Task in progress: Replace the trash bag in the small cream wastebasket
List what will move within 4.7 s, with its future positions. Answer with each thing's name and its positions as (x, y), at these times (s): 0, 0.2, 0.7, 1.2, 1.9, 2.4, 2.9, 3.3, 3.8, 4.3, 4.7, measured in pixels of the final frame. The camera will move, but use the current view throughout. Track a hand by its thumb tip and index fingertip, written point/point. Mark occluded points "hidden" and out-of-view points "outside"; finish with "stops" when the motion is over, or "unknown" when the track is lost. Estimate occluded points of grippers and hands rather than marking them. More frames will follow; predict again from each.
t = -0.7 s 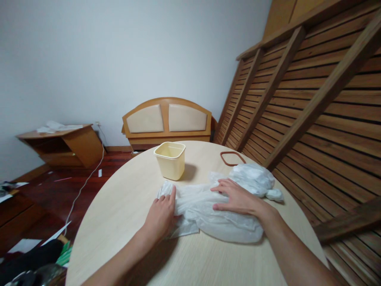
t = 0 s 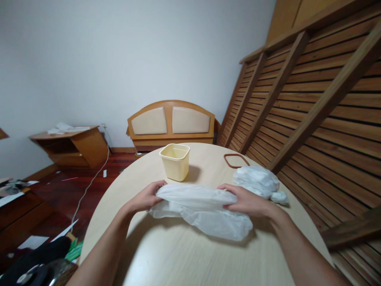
empty white plastic trash bag: (201, 208) (199, 198) (197, 198) (196, 189) (158, 149) (155, 151) (153, 151) (154, 152) (176, 158) (192, 160) (192, 165)
small cream wastebasket: (175, 162) (175, 162) (175, 162) (175, 162) (175, 162) (175, 162) (175, 162) (173, 166) (187, 187) (190, 186) (191, 187)
left hand: (167, 199)/(171, 194) (164, 193)/(168, 181) (171, 214)/(176, 183) (159, 197)/(173, 185) (141, 173)/(138, 166) (143, 171)/(138, 162) (139, 170)/(133, 162) (142, 171)/(136, 161) (161, 157)/(169, 150) (191, 151)/(186, 152) (196, 145)/(186, 152)
right hand: (229, 207)/(215, 194) (229, 195)/(221, 185) (220, 216)/(212, 180) (225, 192)/(219, 185) (184, 144)/(184, 140) (178, 155)/(180, 144) (179, 150)/(175, 151) (176, 164)/(173, 162) (193, 185)/(192, 179) (202, 165)/(198, 166) (204, 171)/(200, 154)

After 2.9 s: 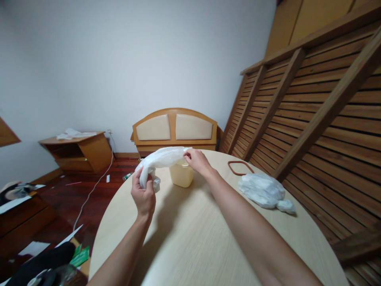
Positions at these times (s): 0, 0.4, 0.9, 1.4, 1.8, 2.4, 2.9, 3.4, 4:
empty white plastic trash bag: (162, 157) (163, 159) (186, 165) (200, 168) (200, 172) (201, 164) (208, 173) (203, 177) (199, 180)
small cream wastebasket: (182, 172) (182, 173) (196, 193) (199, 193) stops
left hand: (149, 176)/(144, 168) (152, 177)/(147, 167) (172, 164)/(179, 157) (200, 159)/(194, 159) (205, 153)/(194, 160) (198, 169)/(191, 157) (185, 153)/(175, 152) (180, 152)/(171, 154) (174, 159)/(174, 155)
right hand: (185, 157)/(182, 158) (183, 170)/(180, 169) (200, 192)/(200, 186) (209, 172)/(205, 173) (212, 178)/(208, 162) (216, 161)/(215, 164) (249, 142)/(244, 145) (232, 156)/(230, 151) (229, 158)/(230, 157)

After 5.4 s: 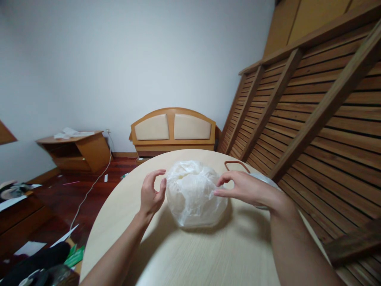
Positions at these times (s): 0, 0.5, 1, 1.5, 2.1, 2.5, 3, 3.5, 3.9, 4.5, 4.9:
empty white plastic trash bag: (195, 195) (198, 205) (195, 211) (205, 220) (201, 222) (206, 222) (203, 212) (203, 207) (199, 204) (195, 195) (194, 194)
small cream wastebasket: (192, 195) (192, 195) (192, 195) (194, 202) (194, 203) (195, 204) (197, 202) (197, 200) (196, 200) (192, 193) (191, 192)
left hand: (165, 179)/(165, 176) (172, 187)/(176, 179) (171, 178)/(174, 174) (175, 180)/(174, 184) (176, 194)/(174, 169) (191, 225)/(184, 177) (189, 206)/(192, 196) (192, 207)/(195, 201) (198, 216)/(201, 212) (189, 200)/(193, 199) (192, 202)/(196, 201)
right hand: (215, 192)/(218, 187) (203, 174)/(205, 173) (203, 186)/(200, 173) (206, 176)/(210, 179) (202, 175)/(203, 163) (205, 209)/(200, 171) (206, 200)/(201, 185) (219, 193)/(220, 190) (209, 211)/(198, 192) (207, 193)/(204, 195) (203, 183)/(206, 180)

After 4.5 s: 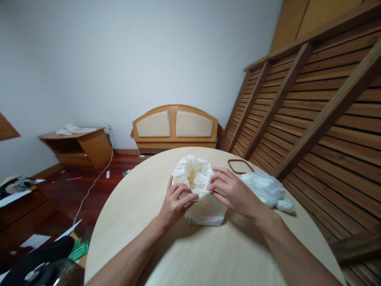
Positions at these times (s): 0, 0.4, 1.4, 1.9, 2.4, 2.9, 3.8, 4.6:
left hand: (194, 198)/(197, 197) (196, 200)/(200, 199) (186, 194)/(184, 174) (188, 190)/(189, 176) (186, 192)/(190, 183) (182, 191)/(187, 187) (180, 190)/(178, 192) (180, 190)/(178, 193)
right hand: (212, 191)/(210, 193) (208, 181)/(210, 178) (217, 190)/(217, 183) (217, 192)/(212, 185) (219, 191)/(214, 187) (218, 191)/(211, 187) (189, 211)/(195, 194) (192, 196)/(195, 202)

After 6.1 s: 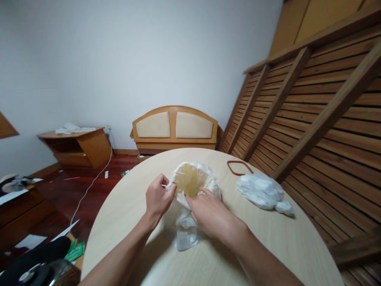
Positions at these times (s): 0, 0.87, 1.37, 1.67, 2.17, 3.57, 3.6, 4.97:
empty white plastic trash bag: (192, 199) (198, 205) (195, 197) (194, 197) (199, 210) (205, 230) stops
small cream wastebasket: (192, 187) (201, 195) (195, 187) (193, 186) (198, 193) (203, 211) stops
left hand: (172, 183)/(168, 187) (183, 196)/(182, 197) (176, 187)/(174, 190) (172, 183)/(170, 189) (181, 188)/(177, 194) (189, 187)/(192, 184) (189, 187)/(192, 184) (187, 186)/(192, 181)
right hand: (192, 208)/(187, 205) (196, 197)/(191, 198) (181, 200)/(183, 204) (182, 208)/(182, 203) (210, 174)/(206, 176) (209, 184)/(200, 181) (209, 184)/(201, 183) (207, 186)/(193, 183)

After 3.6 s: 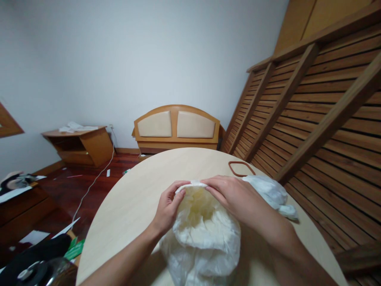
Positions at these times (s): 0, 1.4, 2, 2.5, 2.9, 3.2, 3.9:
empty white plastic trash bag: (202, 234) (203, 234) (201, 233) (200, 231) (201, 226) (200, 227) (210, 237)
small cream wastebasket: (201, 214) (201, 214) (199, 213) (199, 208) (199, 205) (199, 206) (209, 218)
left hand: (187, 189)/(191, 185) (186, 187)/(191, 182) (185, 187)/(188, 178) (183, 188)/(179, 174) (183, 186)/(183, 183) (183, 187)/(186, 182) (190, 198)/(198, 188)
right hand: (208, 186)/(200, 185) (206, 189)/(191, 184) (204, 188)/(190, 183) (209, 183)/(202, 183) (211, 181)/(203, 180) (209, 182)/(202, 180) (212, 181)/(207, 183)

